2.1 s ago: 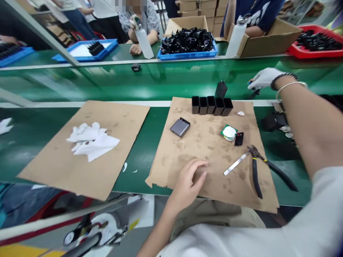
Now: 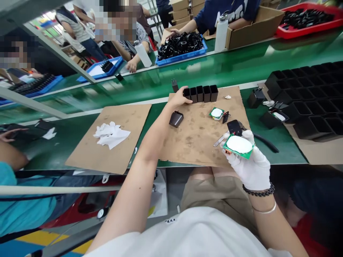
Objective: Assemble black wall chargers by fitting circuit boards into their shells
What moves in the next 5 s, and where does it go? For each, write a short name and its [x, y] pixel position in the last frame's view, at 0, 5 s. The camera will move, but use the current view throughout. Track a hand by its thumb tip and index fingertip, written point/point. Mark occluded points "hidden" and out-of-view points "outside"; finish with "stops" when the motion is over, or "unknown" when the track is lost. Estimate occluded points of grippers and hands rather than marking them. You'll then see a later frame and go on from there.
black charger shell: [186, 94] [202, 150]
left hand: [190, 101]/[187, 86] [209, 169]/[212, 138]

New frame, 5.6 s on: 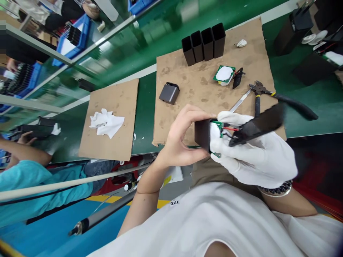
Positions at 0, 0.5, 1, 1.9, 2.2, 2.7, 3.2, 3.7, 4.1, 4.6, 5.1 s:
green circuit board with plug cap: [217, 138] [206, 133] [215, 124] hidden hidden hidden hidden hidden hidden hidden hidden
black charger shell: [202, 135] [206, 136] [209, 126] [206, 116] [206, 113] [205, 116] [208, 118] [214, 126] [214, 130] [210, 132] [210, 131]
left hand: [219, 159]/[216, 119] [206, 158]/[213, 123] [224, 135]/[210, 113] [204, 127]/[199, 112] [194, 120]/[190, 112] [202, 122]/[203, 103] [201, 123]/[204, 105] [203, 125]/[209, 109] [208, 129]/[209, 112] [204, 129]/[206, 116] [205, 131]/[208, 118]
right hand: [211, 154]/[203, 147] [234, 117]/[211, 113] [224, 116]/[221, 109] [205, 120]/[201, 115] [207, 116]/[203, 109] [206, 121]/[198, 112] [210, 123]/[200, 114] [214, 129]/[214, 113] [214, 130]/[214, 113] [211, 133]/[209, 115] [212, 132]/[204, 124]

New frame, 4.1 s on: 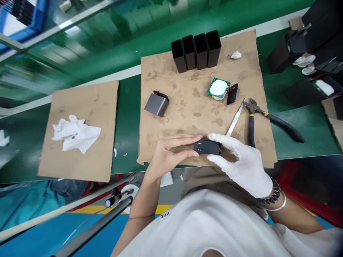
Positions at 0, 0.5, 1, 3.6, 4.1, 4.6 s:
black charger shell: [207, 147] [203, 149] [202, 148] hidden outside outside
right hand: [208, 153]/[207, 135] [204, 156]/[203, 136] [206, 156]/[197, 148] unknown

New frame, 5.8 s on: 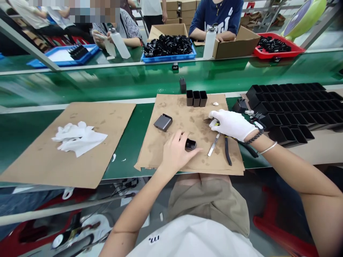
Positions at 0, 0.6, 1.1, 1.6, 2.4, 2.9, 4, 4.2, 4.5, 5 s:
green circuit board with plug cap: [214, 122] [215, 121] [219, 142] [225, 164] [223, 161] hidden [204, 151] [205, 150] hidden hidden
black charger shell: [190, 145] [199, 146] [206, 152] [208, 157] [208, 158] [206, 152] [201, 150] [198, 148] stops
left hand: [199, 148]/[190, 136] [202, 163]/[197, 140] [208, 162]/[208, 144] [218, 166]/[221, 142] [220, 169]/[224, 144] [214, 160]/[216, 142] [209, 162]/[204, 141] [198, 152]/[202, 138] [201, 151]/[200, 139] [186, 153]/[176, 135]
right hand: [212, 126]/[208, 120] [212, 120]/[207, 118] [222, 145]/[223, 134] [223, 175]/[239, 162] [221, 171]/[235, 157] unknown

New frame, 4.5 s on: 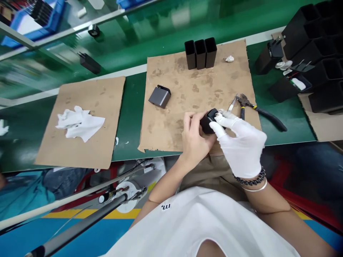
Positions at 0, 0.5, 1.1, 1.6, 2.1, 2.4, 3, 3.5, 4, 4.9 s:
black charger shell: [209, 121] [205, 122] [201, 123] [201, 124] [219, 123] [205, 122] [221, 89] [218, 94] [213, 99] [216, 97]
left hand: [209, 128]/[207, 113] [191, 132]/[176, 112] [193, 119]/[202, 114] [193, 118]/[203, 116] [173, 116]/[179, 108] [190, 115]/[198, 110] [181, 111]/[185, 109] [188, 113]/[189, 111] [186, 114]/[187, 111] [181, 120]/[183, 117]

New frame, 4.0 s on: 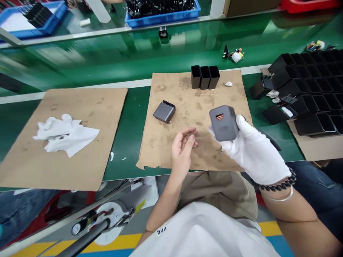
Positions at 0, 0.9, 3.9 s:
black charger shell: [223, 123] [218, 117] [242, 94]
left hand: [194, 133]/[194, 130] [189, 139]/[189, 136] [201, 85]/[200, 70]
right hand: [238, 114]/[229, 117] [221, 121]/[215, 112] [243, 134]/[219, 134]

